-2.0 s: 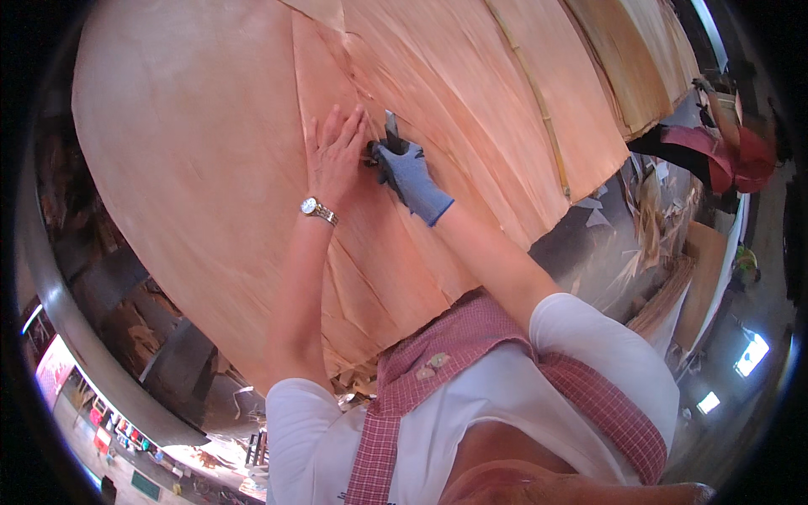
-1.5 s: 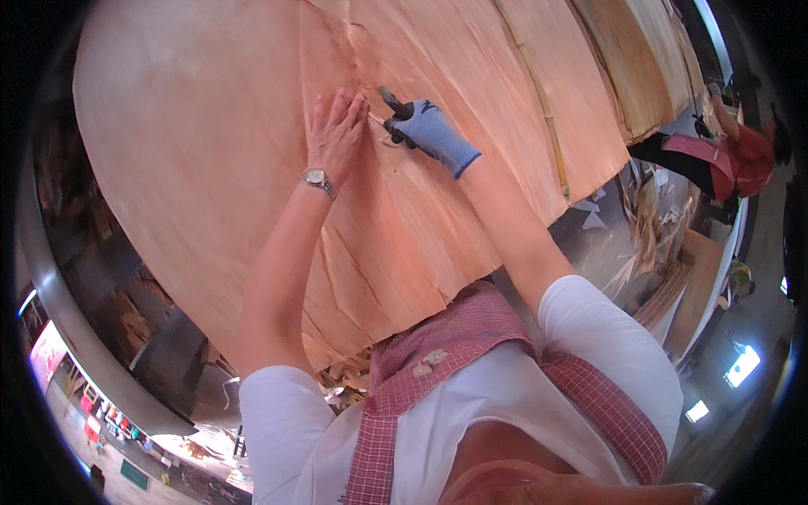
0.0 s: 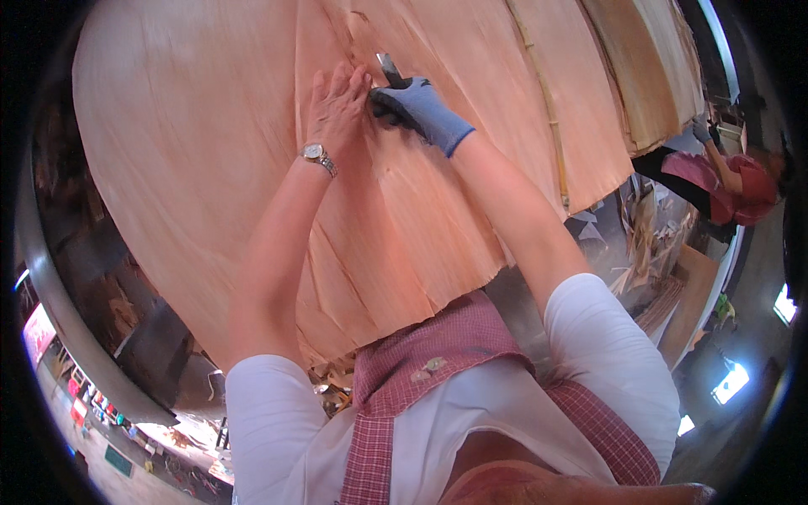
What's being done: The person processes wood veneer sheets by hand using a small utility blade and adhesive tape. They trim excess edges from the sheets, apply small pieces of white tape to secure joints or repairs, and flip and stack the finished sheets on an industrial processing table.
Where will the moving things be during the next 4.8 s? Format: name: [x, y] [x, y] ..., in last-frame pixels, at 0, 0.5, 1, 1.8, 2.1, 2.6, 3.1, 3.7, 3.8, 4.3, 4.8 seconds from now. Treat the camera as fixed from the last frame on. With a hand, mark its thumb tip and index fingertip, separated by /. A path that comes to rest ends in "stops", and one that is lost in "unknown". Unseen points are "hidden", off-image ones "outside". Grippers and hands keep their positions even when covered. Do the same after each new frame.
small utility knife: [391, 72] [446, 85] [557, 186] [534, 239] [435, 307] [302, 342] [329, 327] [342, 320] [337, 314] [310, 278] [315, 275]
small pointed veneer scrap: hidden hidden [275, 338] [275, 338] [278, 341] [289, 384] [311, 349] [245, 406] hidden hidden hidden
thin veneer sliver: hidden hidden hidden hidden hidden hidden hidden [356, 344] [333, 332] [306, 298] [306, 290]
left hand: [350, 99]/[368, 74] [352, 92]/[363, 74] [434, 214]/[413, 171] [327, 319]/[295, 324] [286, 340]/[279, 343] [302, 375]/[298, 368] [313, 345]/[297, 333] [296, 385]/[294, 377] [309, 393]/[302, 389] [292, 331]/[279, 310] [296, 302]/[287, 277]
right hand: [373, 87]/[376, 99] [438, 106]/[439, 115] [542, 193]/[558, 183] [518, 235]/[524, 228] [428, 310]/[429, 302] [309, 353]/[303, 338] [335, 345]/[339, 340] [342, 340]/[348, 338] [334, 334]/[342, 334] [303, 293]/[309, 298] [305, 292]/[310, 294]

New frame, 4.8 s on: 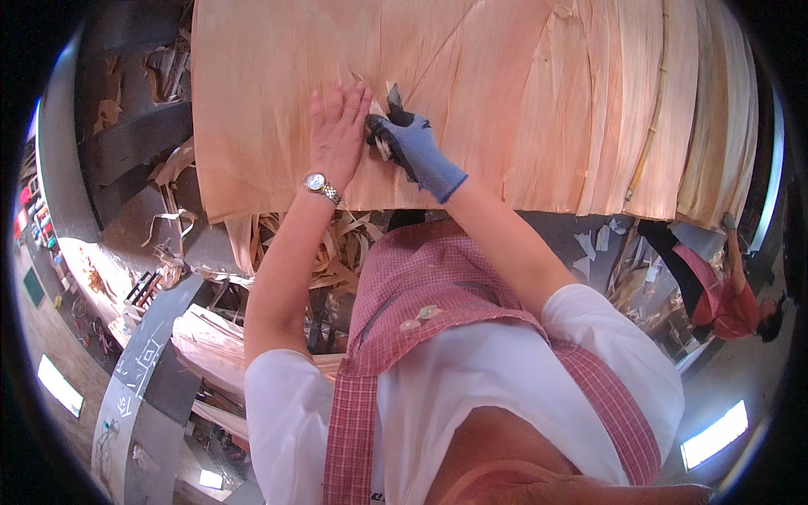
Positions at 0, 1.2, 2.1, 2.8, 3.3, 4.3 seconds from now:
small utility knife: [396, 106] [626, 157] [668, 144] [297, 71] [77, 187] [57, 231]
long bamboo stick: [662, 76] [698, 91] [735, 51] hidden hidden [34, 216]
left hand: [353, 123]/[369, 88] [507, 192]/[516, 152] [467, 257]/[457, 227] [180, 479]/[178, 463] [90, 420]/[85, 404] [69, 299]/[69, 297]
right hand: [374, 117]/[373, 124] [623, 161]/[634, 156] [668, 144]/[661, 150] [280, 71]/[285, 74] [71, 186]/[77, 186] [55, 231]/[58, 233]

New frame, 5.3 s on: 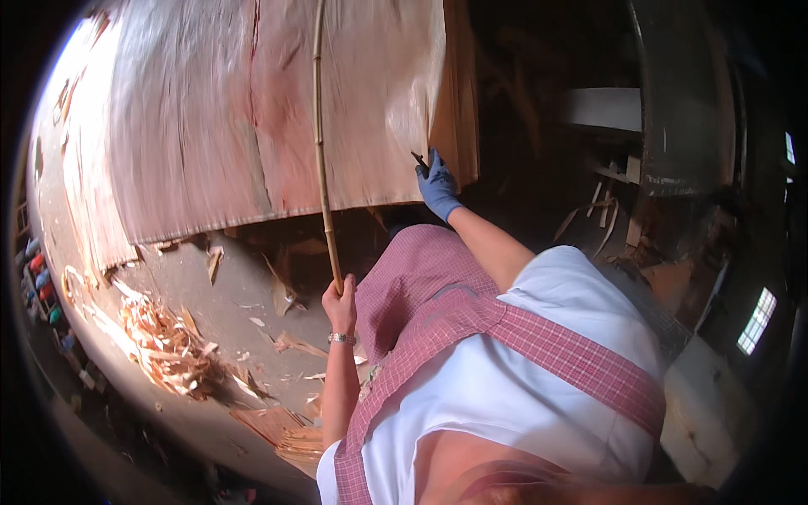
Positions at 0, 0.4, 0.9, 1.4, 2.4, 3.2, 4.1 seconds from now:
small utility knife: [420, 163] [257, 152] [212, 178] [290, 184] [570, 183] hidden [713, 167]
long bamboo stick: [318, 126] [242, 21] [239, 125] [265, 268] hidden hidden hidden
large cracked veneer sheet: [278, 107] [152, 76] [128, 89] [138, 148] [385, 57] [671, 54] [698, 74]
left hand: [350, 275]/[353, 286] [286, 211]/[280, 211] [278, 211]/[294, 228] [212, 245]/[241, 241] [497, 227]/[520, 183] [718, 186]/[711, 178] [656, 158]/[653, 164]
right hand: [415, 168]/[432, 148] [255, 166]/[257, 136] [209, 194]/[212, 169] [272, 196]/[285, 186] [559, 195]/[562, 176] [698, 174]/[697, 170] [712, 167]/[714, 165]

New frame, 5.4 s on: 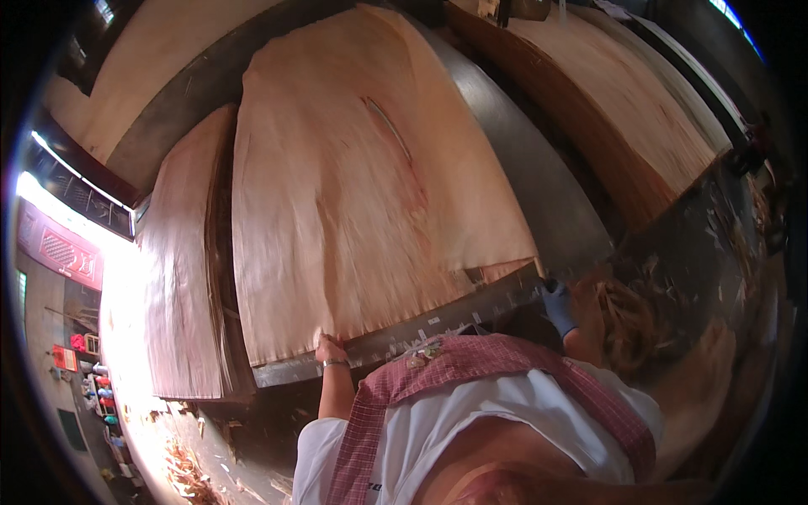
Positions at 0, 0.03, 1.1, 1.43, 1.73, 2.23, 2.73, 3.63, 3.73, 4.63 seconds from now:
small utility knife: [547, 285] [553, 287] [409, 281] [518, 338] [560, 355] [584, 349] [623, 345] [664, 73] [659, 67] [612, 14]
long bamboo stick: [539, 268] [545, 267] [333, 206] [321, 194] stops
large cracked veneer sheet: [366, 183] [368, 187] [425, 144] stops
long veneer strip: hidden hidden [588, 317] [588, 317] [588, 317] [586, 308] [645, 286] [654, 137] [647, 121] [554, 41]
left hand: [321, 332]/[326, 336] [320, 331]/[325, 336] [343, 280]/[336, 279] [520, 250]/[519, 236] [576, 229]/[577, 209] [583, 215]/[566, 197] [577, 233]/[568, 216] [674, 107]/[681, 98] [668, 80]/[668, 70] [567, 12]/[553, 14]
right hand: [540, 282]/[549, 279] [547, 284]/[555, 280] [413, 291]/[416, 288] [517, 344]/[525, 340] [557, 356]/[557, 357] [587, 348]/[589, 346] [625, 346]/[624, 347] [659, 88]/[653, 76] [671, 74]/[662, 67] [614, 24]/[601, 19]

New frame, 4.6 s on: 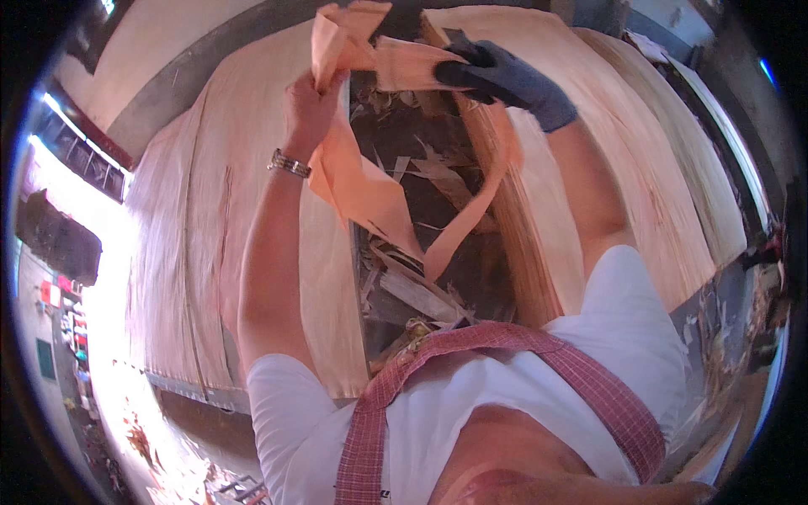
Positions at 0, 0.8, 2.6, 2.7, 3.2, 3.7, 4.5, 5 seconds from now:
small utility knife: [462, 47] hidden [198, 97] [187, 102] [200, 103] [235, 139] [231, 159] [234, 156]
long veneer strip: [347, 126] [240, 83] [142, 246] [116, 189] [164, 215] [226, 233] [234, 270] [237, 271]
left hand: [348, 72]/[328, 82] [140, 62]/[129, 46] unknown
right hand: [443, 80]/[433, 66] [489, 220]/[490, 217] [197, 111]/[196, 111] [184, 116]/[184, 115] [201, 108]/[195, 107] [241, 138]/[239, 137] [235, 160]/[233, 158] [239, 155]/[239, 154]

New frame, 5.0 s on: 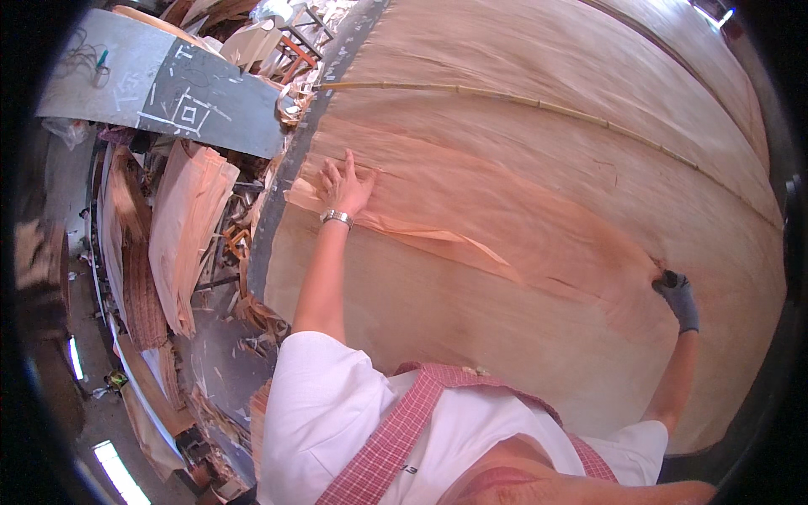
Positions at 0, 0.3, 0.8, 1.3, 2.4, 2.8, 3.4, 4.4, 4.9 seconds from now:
small utility knife: [665, 275] [660, 283] [658, 278] [672, 257] [617, 240] [627, 256] [617, 249] [448, 167] [327, 172]
long veneer strip: [480, 208] [479, 211] [482, 221] [499, 232] [466, 198] stops
left hand: [378, 171]/[345, 151] [371, 161]/[341, 139] [362, 152]/[341, 130] [357, 154]/[337, 133] [358, 175]/[337, 149] [357, 159]/[338, 133] [349, 160]/[332, 140] [334, 184]/[324, 147] [312, 171]/[318, 140]
right hand: [659, 285]/[663, 283] [650, 292]/[656, 289] [652, 280]/[656, 273] [649, 262]/[665, 248] [609, 241]/[626, 227] [611, 253]/[633, 243] [604, 244]/[623, 240] [451, 180]/[448, 162] [327, 180]/[329, 169]

